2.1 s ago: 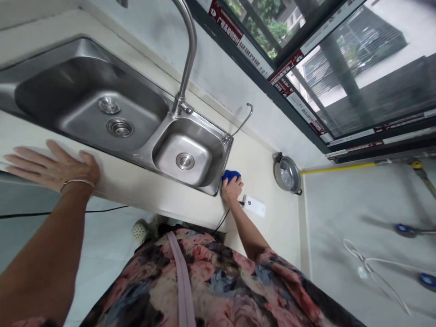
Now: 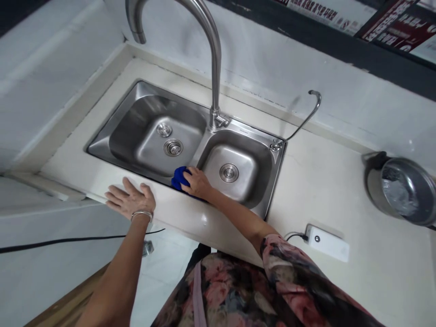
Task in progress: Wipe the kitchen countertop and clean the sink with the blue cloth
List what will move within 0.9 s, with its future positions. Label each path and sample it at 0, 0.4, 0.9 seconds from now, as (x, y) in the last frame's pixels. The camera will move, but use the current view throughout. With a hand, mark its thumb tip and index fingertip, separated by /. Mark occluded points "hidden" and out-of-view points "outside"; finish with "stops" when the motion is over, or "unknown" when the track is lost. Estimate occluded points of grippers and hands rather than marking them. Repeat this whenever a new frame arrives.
blue cloth: (181, 178) (201, 134) (187, 157)
right hand: (179, 186)/(181, 178) (198, 139)/(200, 133) (184, 165)/(188, 156)

